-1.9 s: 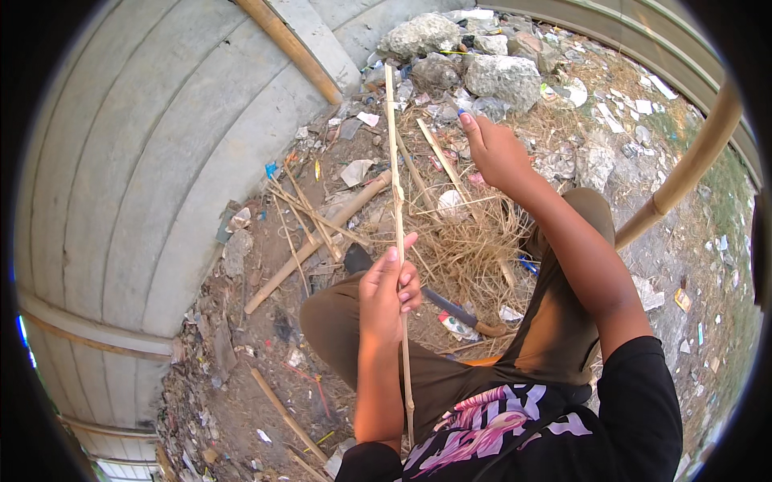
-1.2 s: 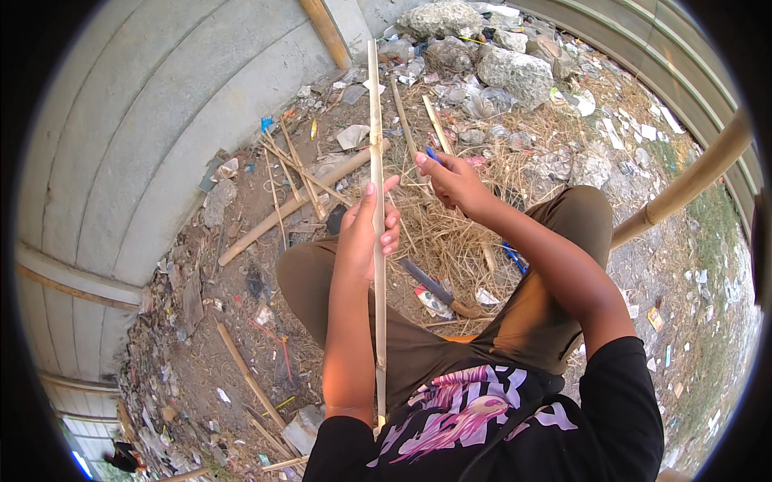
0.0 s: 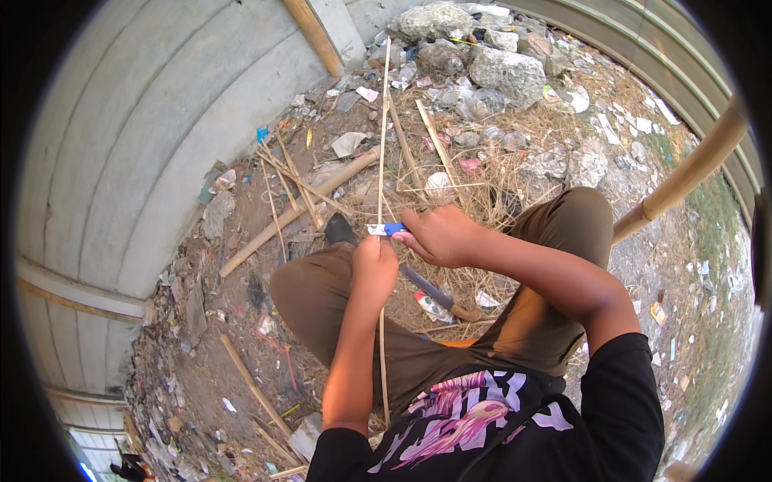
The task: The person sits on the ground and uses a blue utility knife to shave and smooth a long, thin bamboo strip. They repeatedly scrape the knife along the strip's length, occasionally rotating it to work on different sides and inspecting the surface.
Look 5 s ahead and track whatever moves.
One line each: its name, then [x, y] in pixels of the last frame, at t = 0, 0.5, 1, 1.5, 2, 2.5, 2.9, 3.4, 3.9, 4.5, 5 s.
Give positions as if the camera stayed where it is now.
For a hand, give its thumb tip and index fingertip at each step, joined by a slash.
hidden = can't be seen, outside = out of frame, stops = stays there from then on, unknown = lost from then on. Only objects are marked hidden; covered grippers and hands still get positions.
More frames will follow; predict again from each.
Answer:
long thin bamboo strip: [381, 223] [390, 228] [403, 212] [394, 198] [410, 193] [390, 193] [386, 198] [385, 199] [397, 166] [394, 150] [408, 167]
blue utility knife: [396, 229] [408, 196] [441, 150] [407, 217] [436, 151] [402, 209] [402, 178] [470, 122] [410, 142] [405, 174] [449, 144]
left hand: [386, 236]/[392, 236] [394, 244]/[398, 244] [401, 255]/[403, 253] [393, 252]/[392, 244] [402, 256]/[405, 245] [387, 248]/[392, 241] [387, 249]/[390, 246] [391, 254]/[403, 251] [389, 216]/[405, 231] [377, 222]/[389, 247] [398, 241]/[407, 267]
right hand: [401, 234]/[420, 224] [409, 205]/[429, 201] [440, 159]/[457, 164] [411, 222]/[428, 209] [435, 164]/[454, 163] [400, 223]/[425, 205] [402, 178]/[428, 172] [474, 112]/[472, 139] [401, 140]/[414, 152] [401, 184]/[429, 175] [449, 153]/[467, 151]

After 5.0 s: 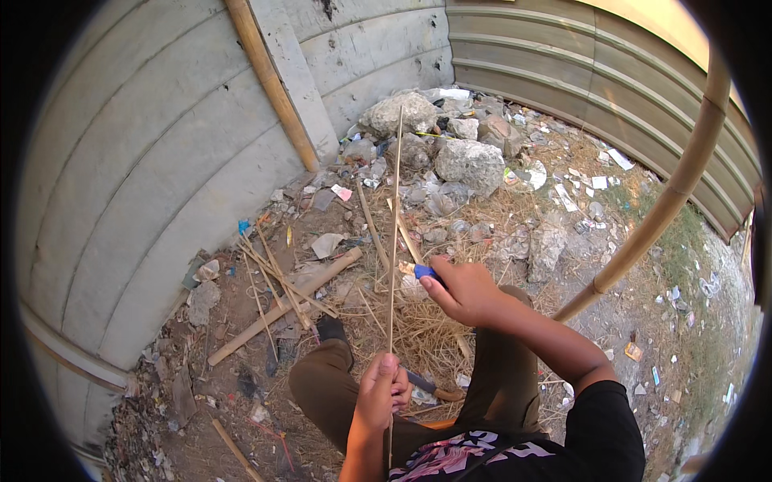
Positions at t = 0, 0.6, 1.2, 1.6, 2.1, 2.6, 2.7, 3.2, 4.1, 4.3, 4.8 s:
long thin bamboo strip: [392, 295] [425, 288] [413, 308] [393, 306] [410, 306] [411, 300] [402, 303] [398, 308] [403, 316] [403, 310] [392, 310]
blue utility knife: [425, 272] [449, 223] [438, 230] [402, 336] [429, 234] [426, 251] [411, 321] [411, 258] [416, 285] [418, 271] [402, 315]
left hand: [389, 356]/[397, 374] [416, 363]/[421, 377] [405, 362]/[412, 379] [385, 359]/[396, 378] [396, 364]/[407, 384] [398, 365]/[407, 385] [393, 363]/[403, 385] [391, 362]/[404, 379] [398, 364]/[404, 381] [397, 363]/[409, 382] [396, 364]/[418, 372]
right hand: [425, 283]/[439, 275] [446, 240]/[466, 234] [440, 238]/[459, 245] [407, 334]/[427, 318] [426, 251]/[450, 249] [426, 272]/[451, 266] [414, 328]/[441, 314] [410, 267]/[435, 261] [414, 308]/[441, 300] [421, 273]/[438, 287] [403, 327]/[429, 314]

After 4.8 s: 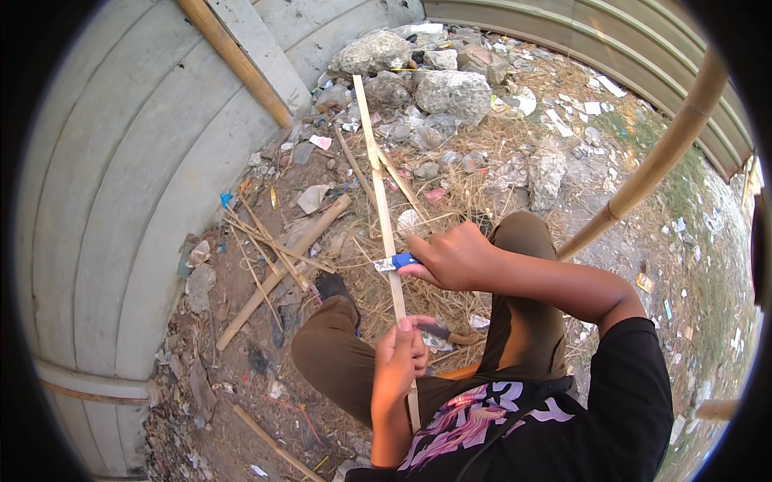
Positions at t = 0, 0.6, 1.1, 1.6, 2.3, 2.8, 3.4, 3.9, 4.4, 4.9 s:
long thin bamboo strip: [391, 255] [395, 247] [401, 240] [334, 264] [301, 294] [286, 234] [267, 239] [282, 237] [273, 248] [273, 247]
blue utility knife: [403, 260] [407, 230] [415, 162] [401, 260] [473, 292] stops
machete with wooden handle: [438, 331] [438, 331] [438, 331] [438, 331] [430, 328] [427, 321] [418, 224] [405, 273] [378, 291] [386, 306]
left hand: [404, 317]/[430, 323] [404, 318]/[435, 326] [404, 322]/[436, 342] [345, 307]/[373, 301] [290, 233]/[312, 217] [301, 233]/[308, 236] [279, 231]/[287, 233] [274, 233]/[302, 248] [259, 246]/[290, 259] [271, 250]/[299, 263]
right hand: [407, 274]/[434, 255] [405, 244]/[431, 245] [407, 192]/[437, 176] [393, 262]/[424, 273] [468, 347]/[468, 338] [439, 325]/[442, 321] [444, 248]/[456, 258] [419, 290]/[429, 305] [407, 324]/[414, 340] [408, 322]/[422, 335]

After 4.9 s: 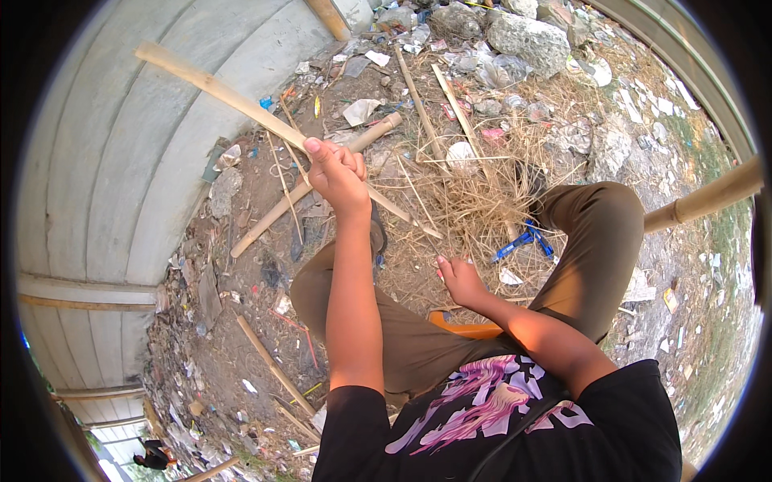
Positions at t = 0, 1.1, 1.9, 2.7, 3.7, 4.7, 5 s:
machete with wooden handle: [425, 236] [426, 223] [432, 214] [443, 220] [437, 220] [440, 224] [445, 220]
left hand: [305, 148]/[335, 169] [315, 145]/[347, 169] [308, 146]/[339, 170] [300, 152]/[330, 176] [310, 149]/[339, 155] [319, 152]/[348, 161] [319, 152]/[349, 162]
right hand: [440, 259]/[449, 277] [446, 255]/[453, 277] [440, 250]/[448, 271] [442, 257]/[445, 271] [444, 253]/[447, 277] [445, 245]/[451, 261] [448, 244]/[451, 255]

